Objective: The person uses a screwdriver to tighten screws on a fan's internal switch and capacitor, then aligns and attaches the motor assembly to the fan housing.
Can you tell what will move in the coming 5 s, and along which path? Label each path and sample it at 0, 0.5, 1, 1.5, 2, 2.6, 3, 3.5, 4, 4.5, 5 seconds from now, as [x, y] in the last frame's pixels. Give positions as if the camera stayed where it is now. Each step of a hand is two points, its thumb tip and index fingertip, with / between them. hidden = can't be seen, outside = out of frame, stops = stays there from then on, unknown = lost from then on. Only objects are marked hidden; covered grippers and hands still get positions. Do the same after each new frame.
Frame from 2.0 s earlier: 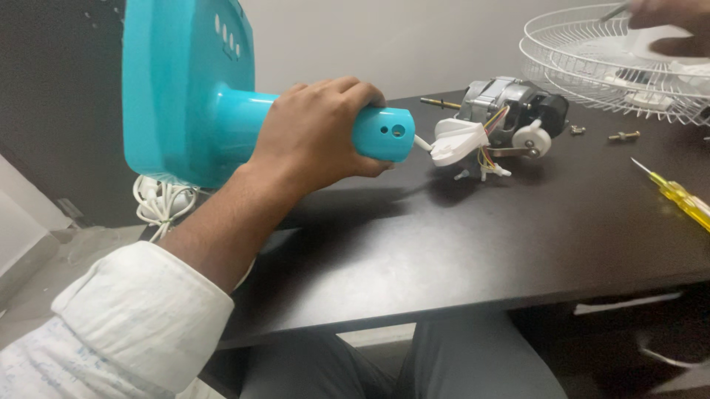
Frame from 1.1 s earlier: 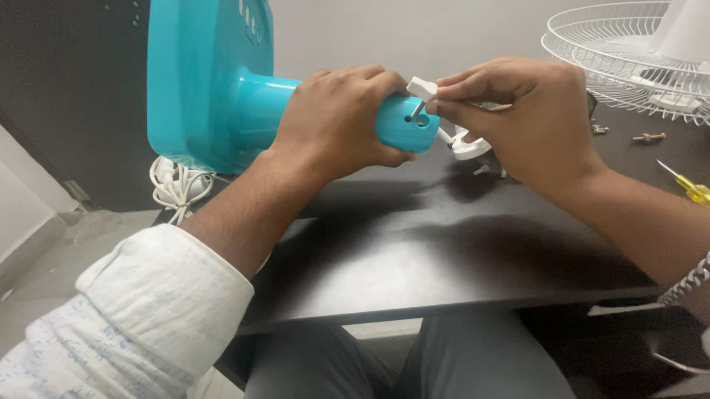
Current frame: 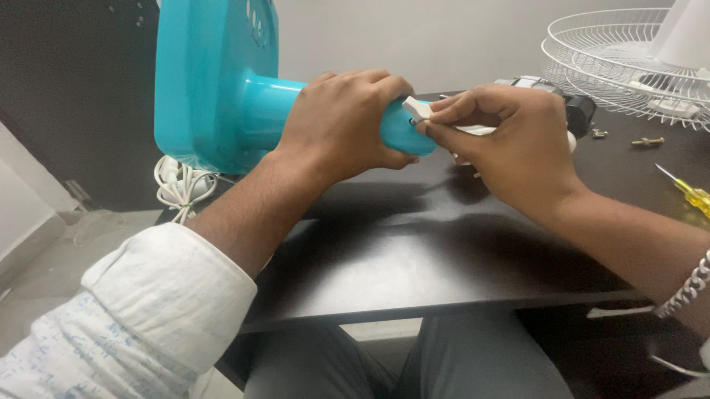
right hand: [429, 126]/[436, 120] [421, 131]/[426, 119] [424, 145]/[448, 78] [442, 143]/[472, 117] [425, 153]/[458, 93] [426, 147]/[412, 109] [420, 135]/[425, 96] [411, 143]/[411, 113] [412, 137]/[420, 93] [423, 134]/[429, 104] [527, 72]/[547, 67]

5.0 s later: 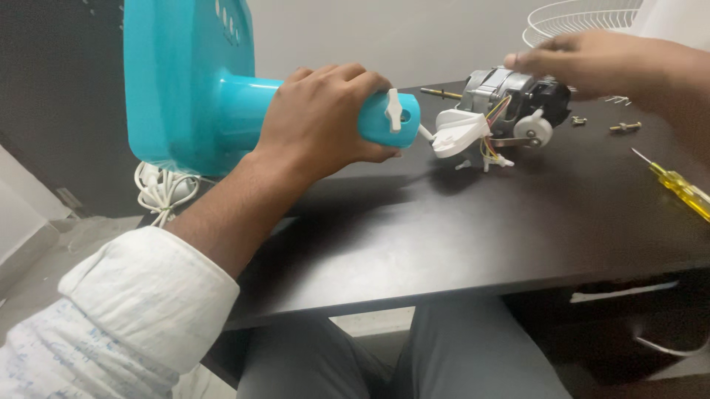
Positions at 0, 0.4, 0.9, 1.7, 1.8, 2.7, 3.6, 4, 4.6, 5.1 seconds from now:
turquoise fan base with neck: [224, 99] [225, 100] [224, 100] [208, 95] [203, 96] [208, 97] [215, 99] stops
fan motor assembly with white bracket: [501, 107] [500, 111] [496, 110] [515, 39] [513, 40] [514, 75] [495, 96] stops
left hand: [392, 156]/[384, 92] [390, 155]/[382, 94] [390, 154]/[381, 93] [385, 120]/[370, 56] [385, 116]/[367, 52] [385, 116]/[370, 61] [391, 139]/[376, 87] [393, 135]/[377, 83] [387, 142]/[374, 85] [393, 139]/[376, 84]
right hand: [508, 64]/[528, 58] [513, 88]/[522, 103] [511, 93]/[512, 109] [531, 37]/[566, 11] [526, 42]/[565, 13] [504, 89]/[521, 70] [480, 121]/[500, 86] [494, 101]/[507, 77] [496, 99]/[520, 74] [513, 85]/[526, 59]

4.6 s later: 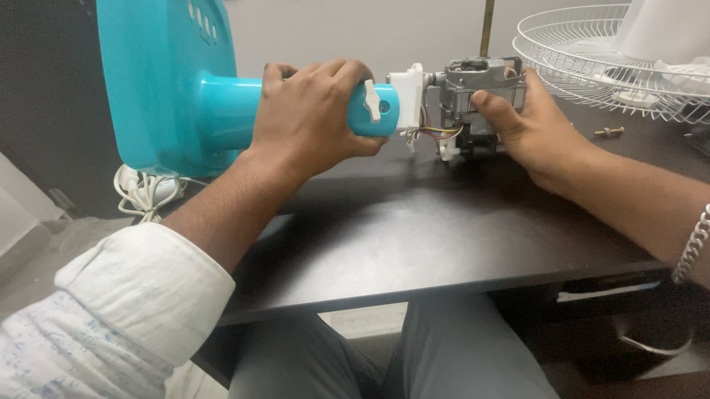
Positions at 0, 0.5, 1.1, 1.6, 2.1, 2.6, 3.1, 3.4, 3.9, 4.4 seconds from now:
long brass bolt with nut: [609, 132] [609, 132] [609, 132] [609, 132] [604, 128] [608, 43] [432, 158] [379, 171] [391, 158] [392, 170]
right hand: [480, 98]/[505, 74] [495, 84]/[510, 60] outside/[565, 39] [641, 98]/[633, 88] [607, 139]/[604, 131] [599, 64]/[600, 58] [438, 160]/[442, 186] [391, 176]/[396, 190] [396, 158]/[408, 181] [406, 165]/[422, 189]

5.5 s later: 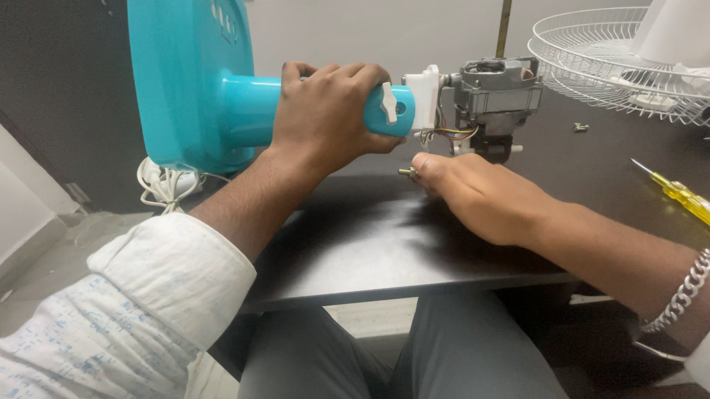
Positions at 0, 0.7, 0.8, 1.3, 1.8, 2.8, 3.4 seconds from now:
long brass bolt with nut: [409, 172] [407, 165] [407, 169] [406, 168] [411, 171] [407, 180] [406, 193]
right hand: [418, 159]/[422, 181] [411, 170]/[433, 192] [412, 169]/[428, 187] [406, 179]/[431, 193] [405, 183]/[431, 191] [417, 175]/[417, 180] [416, 193]/[413, 187]

